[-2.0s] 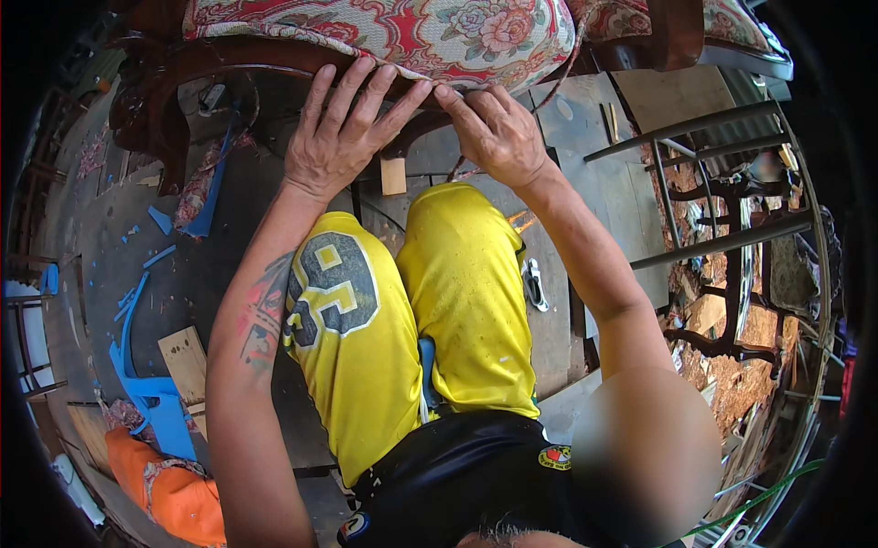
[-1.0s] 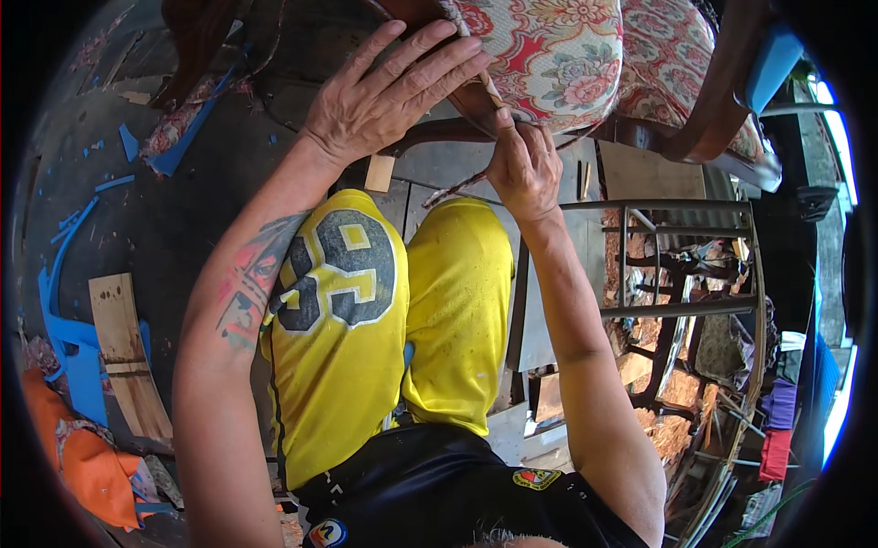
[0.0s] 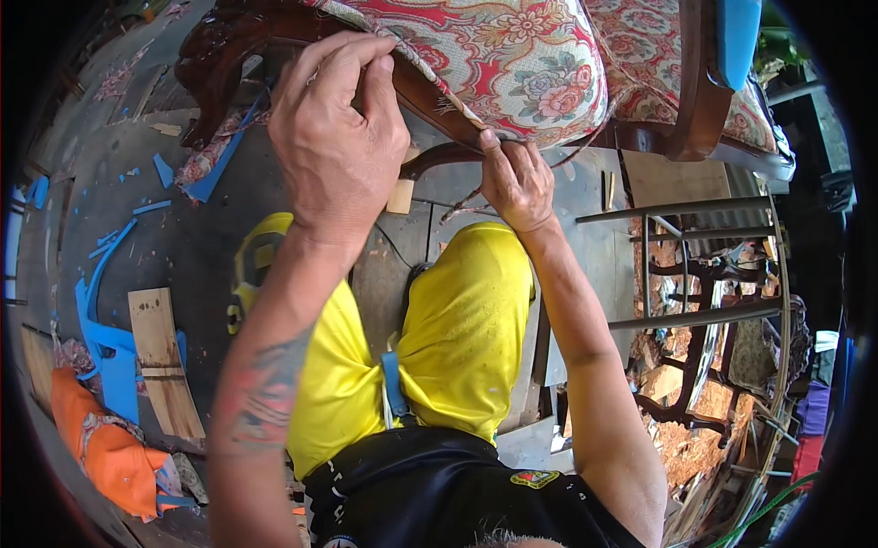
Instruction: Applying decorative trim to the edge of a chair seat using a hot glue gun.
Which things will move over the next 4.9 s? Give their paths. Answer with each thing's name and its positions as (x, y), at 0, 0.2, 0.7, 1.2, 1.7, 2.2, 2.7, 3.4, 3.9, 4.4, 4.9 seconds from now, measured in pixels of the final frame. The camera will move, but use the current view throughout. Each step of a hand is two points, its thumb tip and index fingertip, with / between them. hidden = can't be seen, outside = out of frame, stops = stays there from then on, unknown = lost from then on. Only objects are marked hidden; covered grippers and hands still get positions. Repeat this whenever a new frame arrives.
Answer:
floral fabric piping trim: (464, 111) (468, 117) (468, 120) (473, 126) (473, 128) (463, 125) (467, 125) (481, 109) (474, 108) (477, 112) (464, 124)
left hand: (387, 62)/(392, 39) (409, 107)/(404, 79) (460, 127)/(444, 93) (464, 122)/(450, 94) (463, 121)/(440, 89) (463, 128)/(444, 100) (467, 129)/(447, 101) (481, 125)/(376, 100) (480, 121)/(384, 93) (470, 118)/(466, 106) (450, 120)/(447, 118)
right hand: (497, 152)/(486, 128) (495, 155)/(483, 126) (495, 159)/(484, 130) (490, 161)/(482, 130) (484, 163)/(479, 132) (477, 161)/(477, 132) (477, 160)/(477, 133) (504, 157)/(495, 132) (503, 157)/(495, 130) (493, 153)/(489, 128) (476, 160)/(476, 132)

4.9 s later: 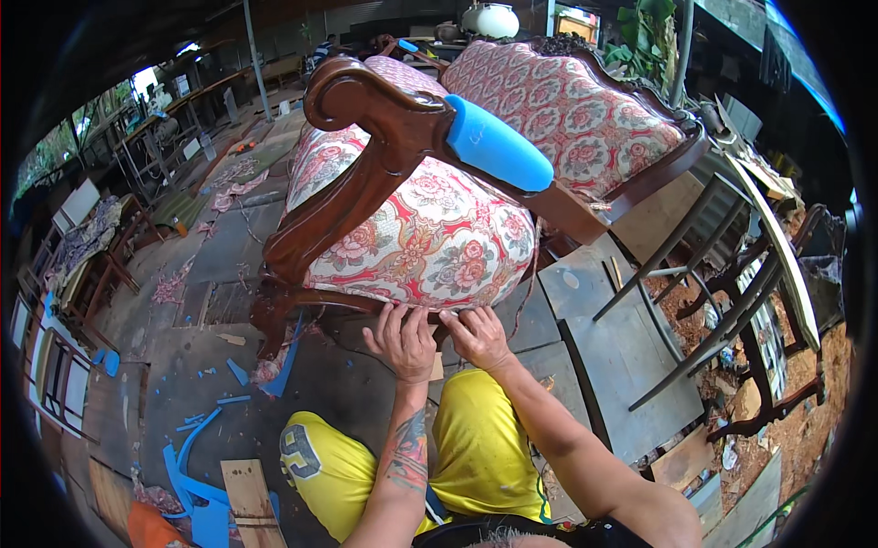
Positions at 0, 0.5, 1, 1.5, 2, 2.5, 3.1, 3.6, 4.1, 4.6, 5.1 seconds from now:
floral fabric piping trim: (434, 308) (432, 308) (433, 311) (450, 306) (451, 304) (445, 293) (437, 302) (448, 308) (450, 307) (439, 298) (443, 307)
left hand: (423, 310)/(418, 310) (419, 312)/(419, 313) (429, 314)/(428, 312) (448, 314)/(443, 309) (447, 313)/(444, 307) (445, 302)/(440, 301) (435, 310)/(431, 308) (447, 317)/(440, 310) (449, 313)/(441, 310) (440, 307)/(434, 304) (439, 312)/(432, 311)
right hand: (456, 327)/(443, 310) (455, 326)/(440, 309) (458, 325)/(444, 311) (470, 319)/(458, 310) (471, 316)/(457, 307) (467, 311)/(452, 300) (457, 318)/(445, 306) (468, 322)/(452, 309) (472, 319)/(457, 308) (459, 315)/(449, 304) (461, 323)/(448, 310)

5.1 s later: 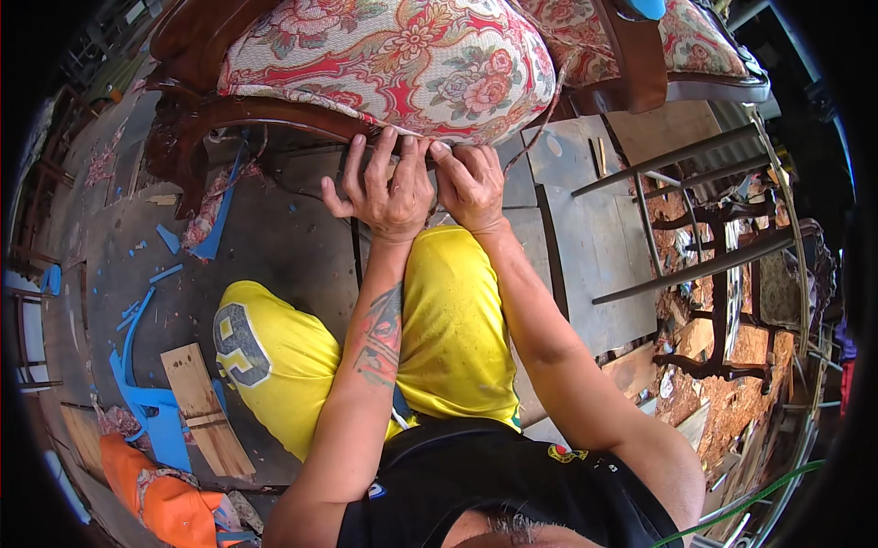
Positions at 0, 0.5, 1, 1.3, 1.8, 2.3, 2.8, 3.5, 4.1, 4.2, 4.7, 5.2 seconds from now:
floral fabric piping trim: (428, 137) (430, 136) (429, 136) (430, 135) (428, 136) (434, 134) (413, 128) stops
left hand: (422, 142)/(414, 139) (423, 139)/(411, 140) (423, 141)/(413, 138) (423, 140)/(414, 139) (424, 141)/(413, 140) (424, 141)/(416, 136) (418, 143)/(408, 149) (422, 146)/(410, 147) (426, 148)/(407, 140) (426, 147)/(407, 138) (419, 143)/(404, 133) (422, 142)/(386, 117)
right hand: (445, 162)/(435, 142) (441, 159)/(433, 141) (447, 160)/(436, 141) (447, 159)/(436, 141) (447, 160)/(437, 141) (459, 149)/(463, 137) (432, 135)/(449, 131) (420, 134)/(434, 131) (414, 133)/(430, 130) (417, 134)/(434, 131) (425, 134)/(444, 139) (424, 134)/(442, 140)

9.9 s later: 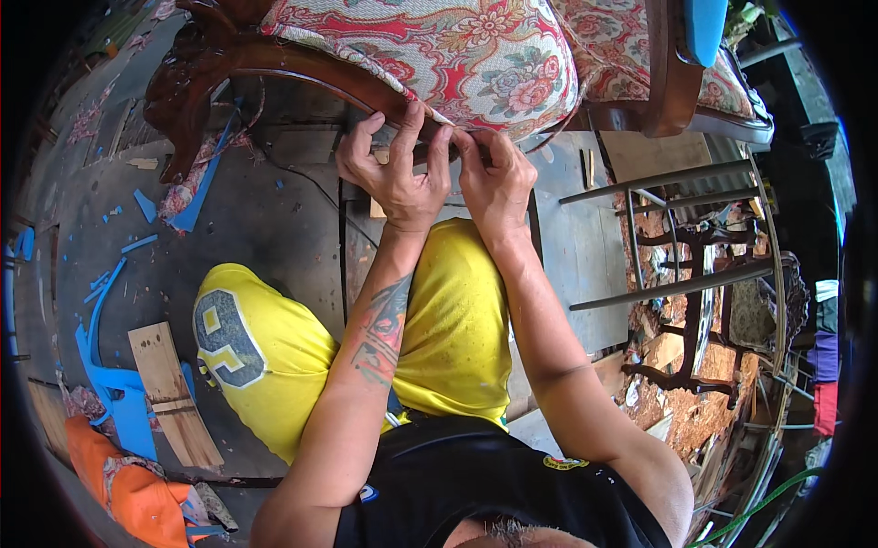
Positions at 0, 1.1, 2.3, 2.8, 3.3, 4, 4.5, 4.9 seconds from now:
floral fabric piping trim: (440, 118) (439, 117) (459, 118) (454, 115) (458, 112) (487, 112) (508, 116) (505, 118)
left hand: (444, 130)/(416, 105) (445, 130)/(413, 105) (454, 119)/(353, 92) (444, 125)/(372, 97) (460, 126)/(361, 97) (422, 137)/(417, 115) (469, 162)/(476, 171) (475, 169)/(482, 177)
right hand: (461, 137)/(474, 138) (461, 138)/(473, 140) (472, 137)/(480, 139) (470, 133)/(478, 135) (472, 130)/(478, 138) (482, 137)/(491, 140) stops

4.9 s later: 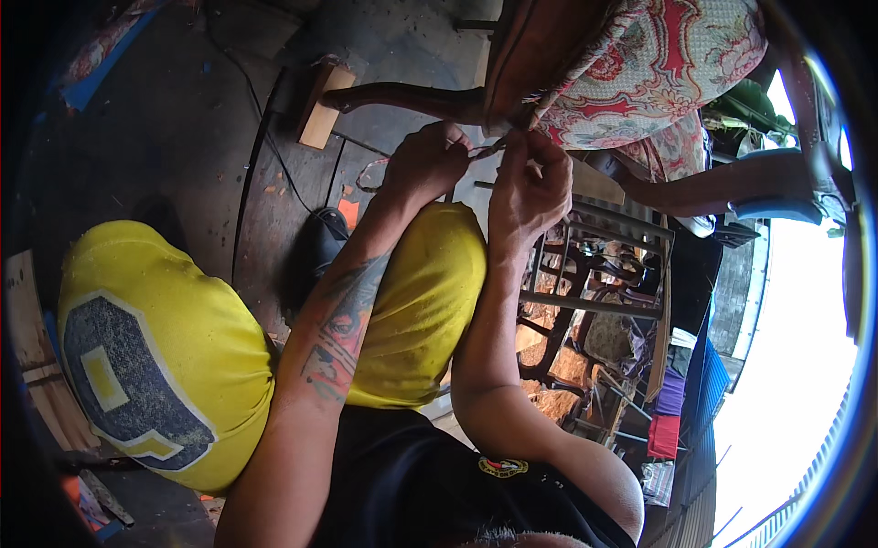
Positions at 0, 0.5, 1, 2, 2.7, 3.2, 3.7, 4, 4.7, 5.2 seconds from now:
floral fabric piping trim: (535, 118) (497, 103) (488, 104) (484, 77) (486, 77) (482, 72) (485, 75) (481, 70) (495, 72) (495, 76)
left hand: (463, 143)/(461, 152) (475, 106)/(451, 107) (480, 79)/(448, 93) (468, 65)/(425, 83) (471, 67)/(435, 80) (459, 56)/(419, 73) (465, 61)/(425, 74) (456, 62)/(419, 73) (474, 80)/(488, 46) (486, 72)/(492, 56)
right hand: (517, 135)/(526, 138) (494, 126)/(511, 130) (477, 140)/(502, 142) (500, 101)/(510, 128) stops

